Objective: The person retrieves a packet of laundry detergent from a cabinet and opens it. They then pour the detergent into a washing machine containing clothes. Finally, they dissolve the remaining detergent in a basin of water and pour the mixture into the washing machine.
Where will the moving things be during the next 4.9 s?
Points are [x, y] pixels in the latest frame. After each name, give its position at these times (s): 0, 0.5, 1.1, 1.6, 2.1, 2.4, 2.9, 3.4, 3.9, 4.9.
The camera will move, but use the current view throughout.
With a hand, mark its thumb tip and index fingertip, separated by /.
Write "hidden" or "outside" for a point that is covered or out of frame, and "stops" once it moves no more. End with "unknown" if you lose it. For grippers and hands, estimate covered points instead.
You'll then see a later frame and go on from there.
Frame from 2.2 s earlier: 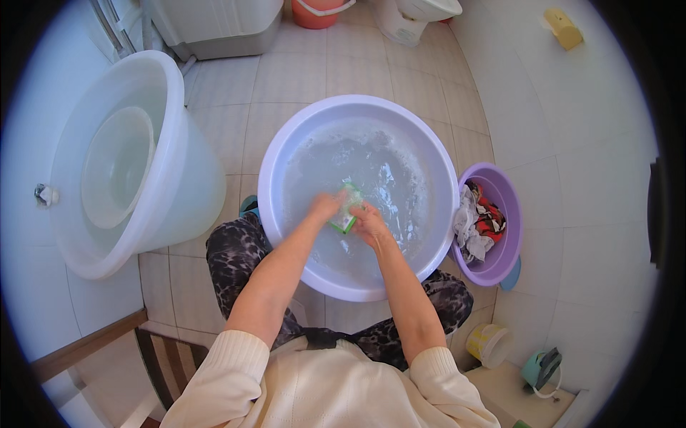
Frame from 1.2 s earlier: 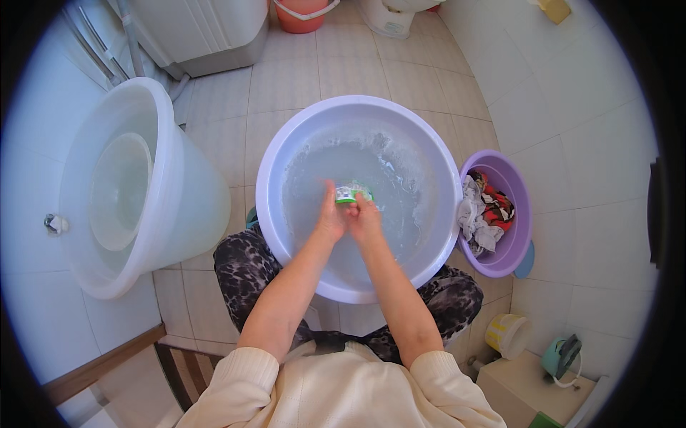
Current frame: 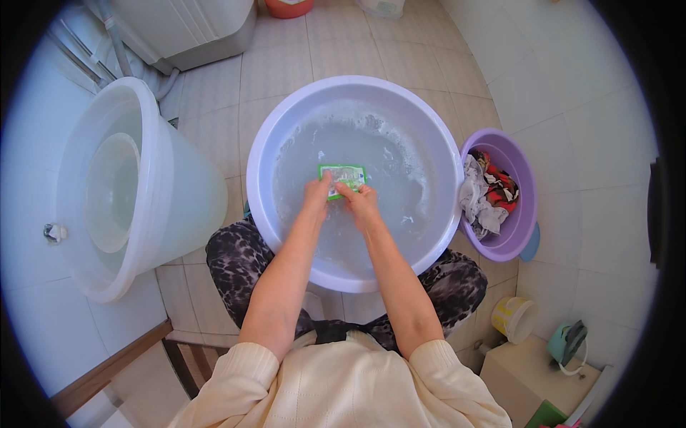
green and white detergent packet: [342, 180] [345, 179] [342, 179] [354, 170] [352, 170] [351, 183] [370, 191] [362, 198] [362, 202] [339, 214]
left hand: [327, 171]/[335, 176] [331, 171]/[337, 174] [328, 169]/[338, 175] [337, 166]/[340, 163] [349, 177]/[347, 176] [349, 189]/[349, 192] [363, 204]/[361, 204] [360, 206]/[358, 208] [361, 198]/[360, 196] [346, 202]/[357, 195]
right hand: [339, 184]/[342, 188] [349, 179]/[345, 184] [341, 187]/[353, 201] [350, 173]/[347, 181] [347, 192]/[340, 187] [348, 199]/[343, 193] [367, 208]/[364, 207] [364, 211]/[362, 212] [347, 218]/[341, 214] [351, 211]/[351, 208]

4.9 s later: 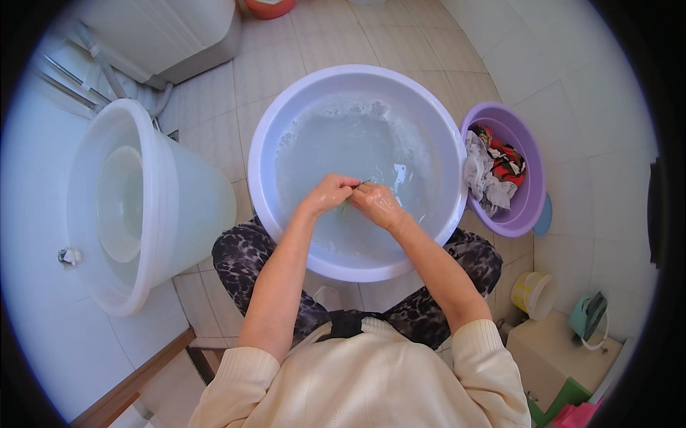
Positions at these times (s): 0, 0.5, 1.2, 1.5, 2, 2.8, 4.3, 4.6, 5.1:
green and white detergent packet: [344, 205] [346, 206] [341, 210] [338, 219] [343, 228] [357, 216] [351, 195] [348, 207] [352, 186]
left hand: [349, 192]/[360, 184] [347, 194]/[356, 189] [342, 190]/[342, 193] [338, 198]/[333, 201] [336, 209]/[332, 212] [348, 194]/[343, 196] [350, 176]/[342, 174] [349, 188]/[345, 188] [358, 175]/[352, 154]
right hand: [356, 200]/[354, 198] [357, 197]/[352, 192] [349, 195]/[350, 192] [344, 201]/[346, 199] [345, 208]/[342, 206] [358, 197]/[361, 193] [363, 177]/[360, 173] [358, 192]/[359, 188] [365, 176]/[368, 179]

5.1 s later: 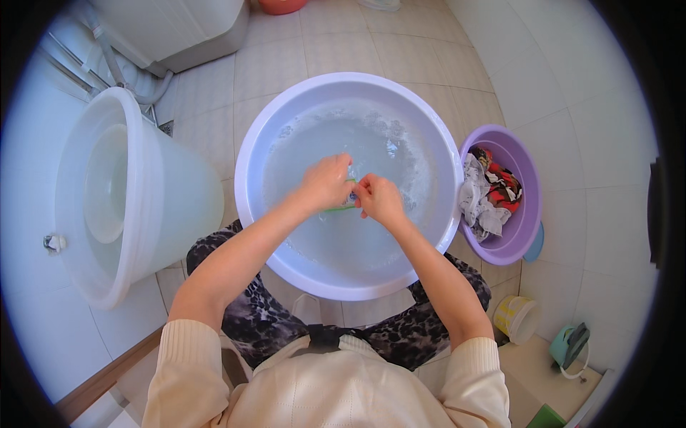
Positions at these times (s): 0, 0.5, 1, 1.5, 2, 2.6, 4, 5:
green and white detergent packet: [343, 199] [323, 192] [339, 191] [338, 193] [338, 191] [340, 189] [350, 200] [349, 207]
left hand: [350, 189]/[346, 166] [340, 224]/[342, 171] [342, 204]/[336, 177] [338, 202]/[335, 182] [338, 203]/[332, 181] [338, 200]/[333, 180] [343, 214]/[335, 190] [338, 206]/[335, 202]
right hand: [357, 190]/[360, 193] [345, 197]/[345, 200] [341, 197]/[342, 198] [337, 202]/[339, 199] [339, 202]/[347, 197] [341, 200]/[352, 197] [350, 210]/[357, 194] [350, 212]/[356, 203]

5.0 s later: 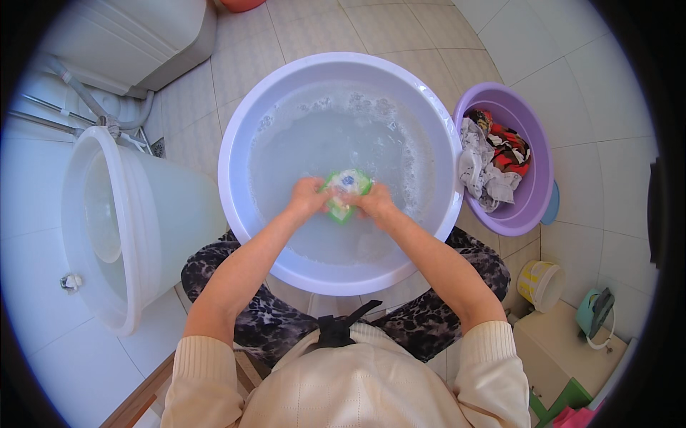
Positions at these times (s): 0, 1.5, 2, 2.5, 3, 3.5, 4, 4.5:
green and white detergent packet: [345, 194] [345, 203] [343, 213] [342, 208] [338, 217] [343, 173] [324, 185] [335, 190]
left hand: [334, 195]/[330, 190] [342, 201]/[339, 195] [341, 192]/[339, 192] [338, 189]/[333, 191] [338, 191]/[334, 192] [333, 171]/[333, 176] [319, 181]/[318, 182] [342, 194]/[338, 189]
right hand: [347, 200]/[352, 189] [346, 189]/[347, 194] [350, 193]/[347, 196] [347, 198]/[348, 197] [345, 194]/[350, 189] [353, 177]/[357, 173] [344, 180]/[345, 177] [358, 180]/[358, 174]

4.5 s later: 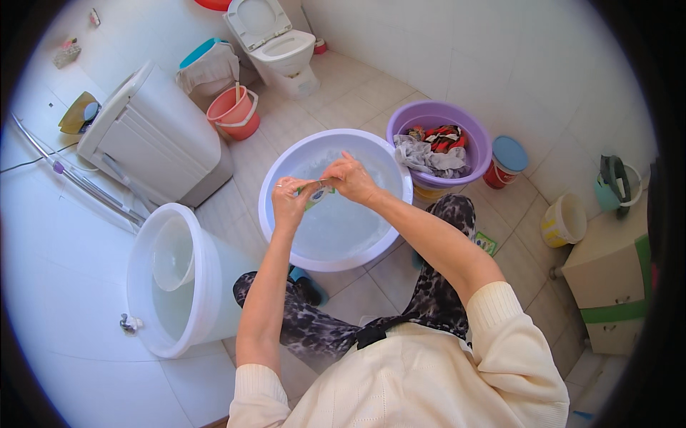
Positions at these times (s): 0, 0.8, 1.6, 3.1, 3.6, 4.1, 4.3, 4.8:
green and white detergent packet: [316, 193] [329, 179] [324, 172] [479, 254] [482, 242] stops
large lavender plastic basin: [336, 200] [336, 200] [336, 200] [336, 200] [336, 200] [336, 200] [342, 208] [349, 217]
left hand: [317, 188]/[314, 186] [319, 195]/[316, 188] [324, 189]/[325, 193] [297, 234]/[298, 226] [318, 190]/[320, 182] [272, 214]/[253, 199] [270, 214]/[252, 199] [280, 221]/[274, 223]
right hand: [326, 182]/[325, 179] [340, 170]/[340, 167] [333, 152]/[336, 152] [491, 255]/[494, 255] [488, 135]/[479, 138] [421, 189]/[430, 185] [421, 204]/[436, 205] [418, 213]/[427, 212]

